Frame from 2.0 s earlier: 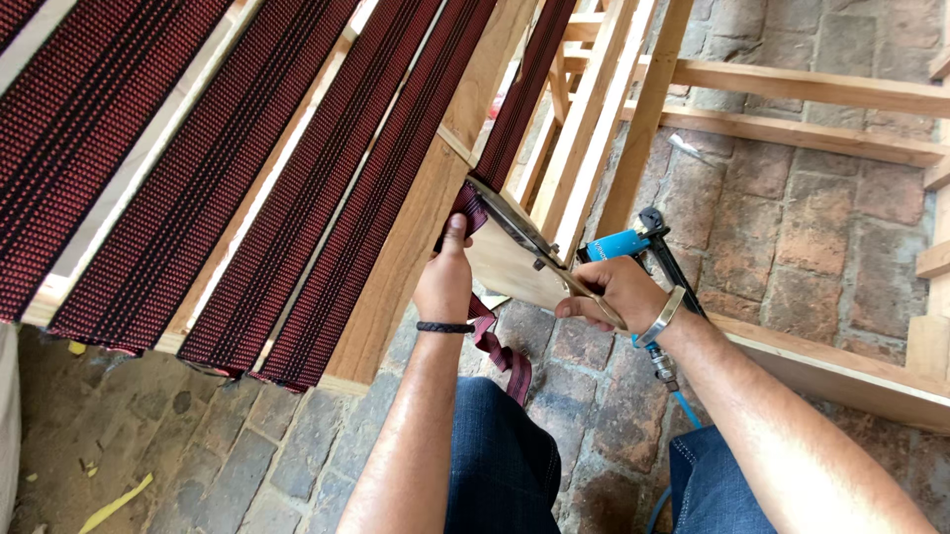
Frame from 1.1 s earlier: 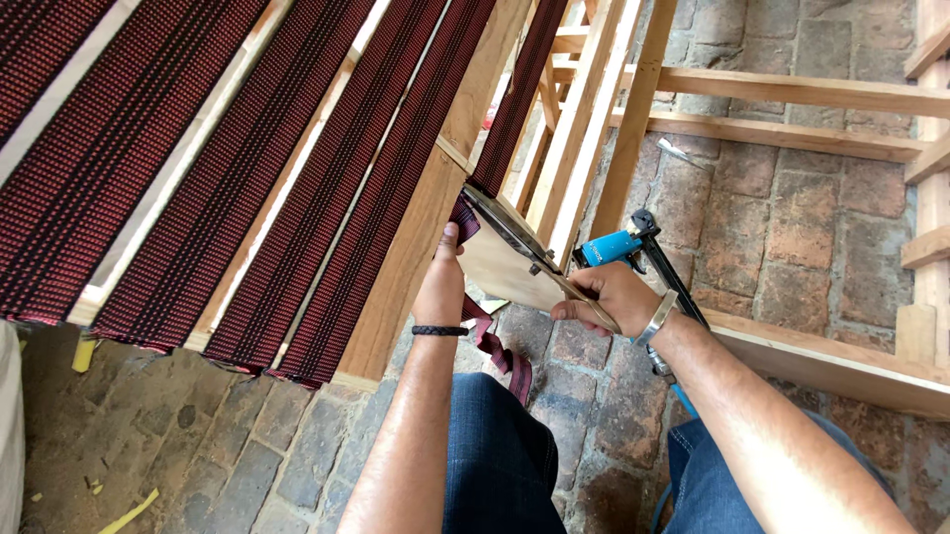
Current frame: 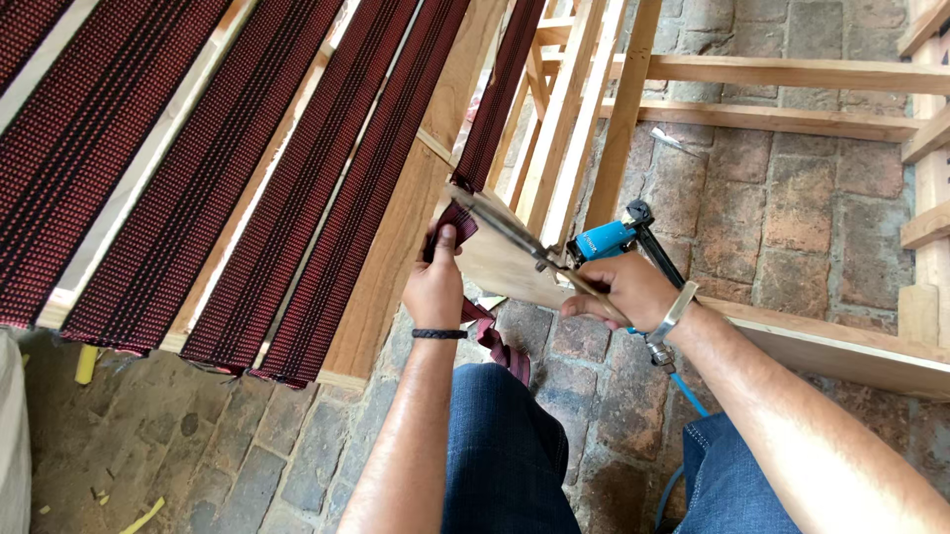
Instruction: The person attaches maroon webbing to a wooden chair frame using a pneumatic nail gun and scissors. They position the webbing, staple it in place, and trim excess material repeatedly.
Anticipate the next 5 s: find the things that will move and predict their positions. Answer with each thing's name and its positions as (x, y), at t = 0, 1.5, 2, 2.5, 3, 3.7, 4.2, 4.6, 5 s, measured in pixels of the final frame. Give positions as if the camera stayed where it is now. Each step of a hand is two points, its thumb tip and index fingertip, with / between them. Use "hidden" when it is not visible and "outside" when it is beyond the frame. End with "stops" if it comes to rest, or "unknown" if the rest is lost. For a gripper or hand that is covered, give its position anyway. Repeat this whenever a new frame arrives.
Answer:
large metal scissors with brass handles: (543, 257) hidden hidden hidden outside outside hidden hidden hidden
blue pneumatic staple gun: (623, 246) (623, 246) (624, 254) (912, 212) hidden hidden hidden hidden hidden
long maroon webbing strap: (481, 319) (579, 315) (565, 290) (597, 209) hidden hidden hidden hidden outside
left hand: (445, 230)/(443, 224) (596, 235)/(606, 239) (554, 271)/(565, 273) (583, 169)/(591, 181) unknown
right hand: (564, 314)/(572, 304) outside (610, 293)/(630, 260) (842, 293)/(861, 284) unknown

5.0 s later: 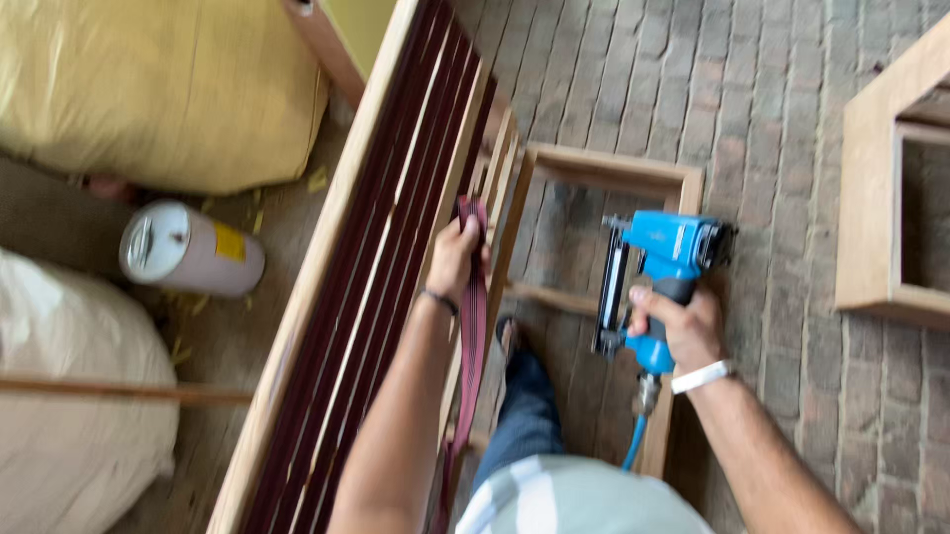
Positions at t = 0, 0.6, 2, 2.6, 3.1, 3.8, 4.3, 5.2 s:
blue pneumatic staple gun: (661, 279) outside (535, 13) (529, 6) (529, 5) outside (548, 0) (601, 147)
long maroon webbing strap: (473, 319) (485, 179) (502, 79) (501, 84) (505, 88) (535, 115) (498, 141) (486, 236)
left hand: (475, 220)/(488, 231) (506, 102)/(504, 103) (509, 80)/(500, 79) (507, 87)/(503, 89) (510, 90)/(501, 96) (562, 127)/(568, 134) (516, 187)/(517, 205) (488, 316)/(479, 313)
right hand: (637, 294)/(642, 294) (647, 43)/(653, 50) (530, 57)/(532, 63) (528, 50)/(524, 60) (527, 50)/(524, 60) (558, 41)/(552, 51) (548, 63)/(549, 64) (591, 191)/(589, 176)

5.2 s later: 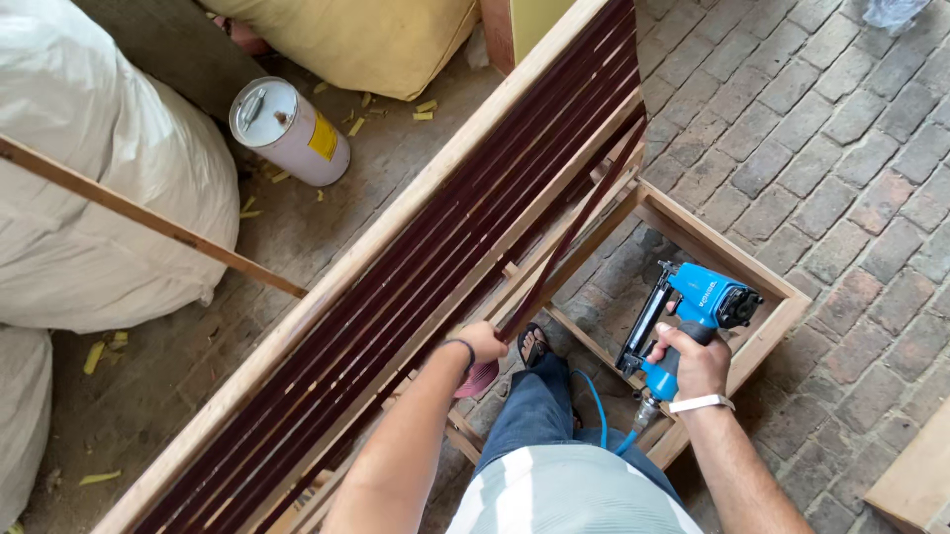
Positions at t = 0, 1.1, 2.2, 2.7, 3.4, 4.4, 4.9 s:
blue pneumatic staple gun: (690, 323) (476, 506) outside outside outside outside outside
long maroon webbing strap: (542, 282) (410, 479) (374, 526) outside outside outside outside
left hand: (504, 359)/(498, 349) outside outside outside outside outside outside
right hand: (662, 327)/(670, 307) (460, 508)/(467, 486) outside outside outside outside outside

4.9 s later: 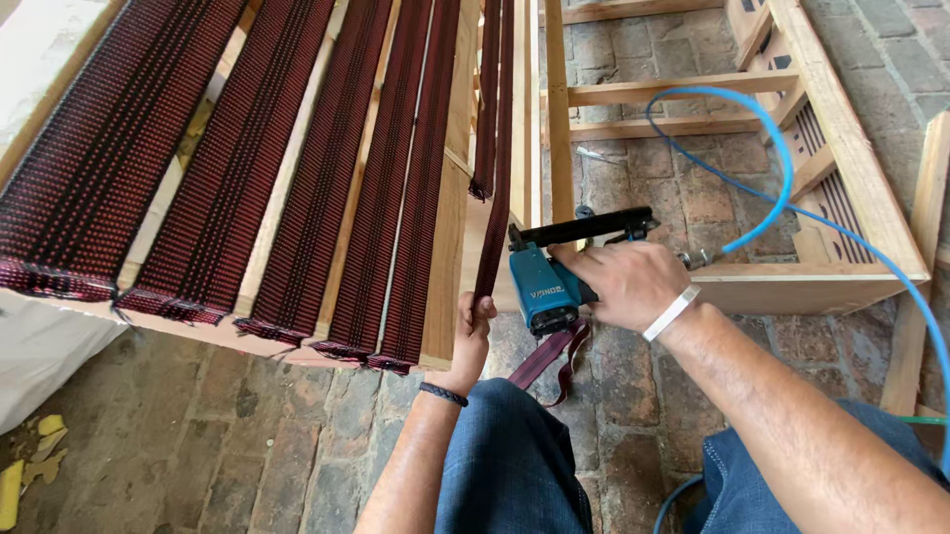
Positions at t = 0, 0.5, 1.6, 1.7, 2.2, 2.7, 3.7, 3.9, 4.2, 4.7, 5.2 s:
large metal scissors with brass handles: hidden hidden hidden hidden hidden hidden hidden hidden hidden (637, 270) (545, 255)
blue pneumatic staple gun: (564, 270) (546, 242) (546, 261) (544, 262) (568, 271) (710, 271) stops
long maroon webbing strap: (491, 252) (486, 222) (489, 217) (489, 217) (485, 225) (502, 264) (510, 271) (508, 264) (514, 280) (480, 261) (485, 246)
left hand: (484, 302)/(484, 315) (409, 277)/(405, 290) (421, 267)/(419, 278) (422, 268)/(420, 280) (448, 257)/(448, 269) (516, 267)/(524, 266) (511, 258)/(518, 259) (517, 259)/(525, 260) (516, 252)/(511, 240) (468, 247)/(477, 250) (482, 247)/(487, 252)
right hand: (583, 299)/(555, 243) (569, 255)/(535, 223) (564, 272)/(549, 248) (565, 275)/(548, 251) (592, 275)/(566, 242) (694, 304)/(705, 260) outside outside outside (663, 272)/(665, 294) (589, 283)/(585, 287)

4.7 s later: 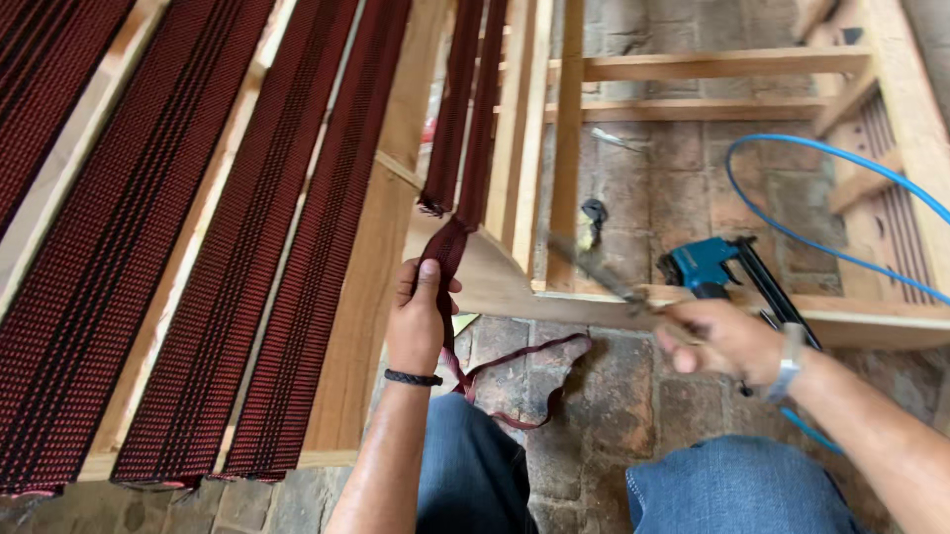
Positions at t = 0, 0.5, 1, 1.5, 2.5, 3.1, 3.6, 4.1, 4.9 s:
large metal scissors with brass handles: (638, 301) (532, 273) (529, 274) (542, 273) outside outside stops
blue pneumatic staple gun: (724, 282) (724, 282) (724, 282) (724, 282) (724, 282) (724, 282) (715, 287) (844, 237) hidden
long maroon webbing strap: (445, 282) (449, 267) (451, 269) (465, 288) (709, 328) (665, 338) (569, 354) (595, 312) hidden
left hand: (431, 265)/(445, 268) (444, 271)/(453, 273) (445, 269)/(452, 274) (458, 295)/(468, 298) (717, 307)/(730, 312) (669, 331)/(677, 334) (572, 342)/(576, 352) (600, 301)/(607, 332) unknown
right hand: (668, 310)/(668, 336) (578, 314)/(576, 312) (566, 313)/(571, 311) (572, 324)/(583, 313) outside outside (698, 328)/(730, 280) (836, 285)/(849, 245) unknown

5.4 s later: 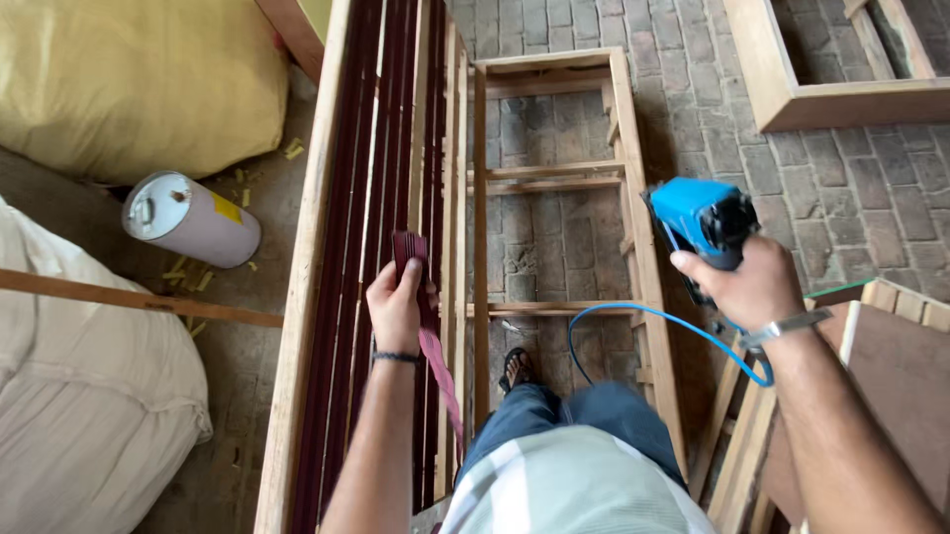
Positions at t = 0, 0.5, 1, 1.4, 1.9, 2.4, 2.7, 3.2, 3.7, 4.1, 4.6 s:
blue pneumatic staple gun: (705, 237) (656, 71) outside outside outside outside outside outside outside outside outside
long maroon webbing strap: (429, 334) (448, 179) (496, 24) outside outside (455, 15) (454, 18) (450, 17) (451, 15) (457, 26) (470, 13)
left hand: (416, 267)/(423, 270) (434, 102)/(445, 112) outside outside outside (455, 14)/(460, 21) (454, 15)/(460, 23) (452, 13)/(459, 22) (453, 11)/(460, 20) (465, 22)/(470, 31) (490, 16)/(493, 21)
right hand: (681, 267)/(702, 266) (640, 90)/(659, 85) outside outside outside outside outside outside outside outside outside

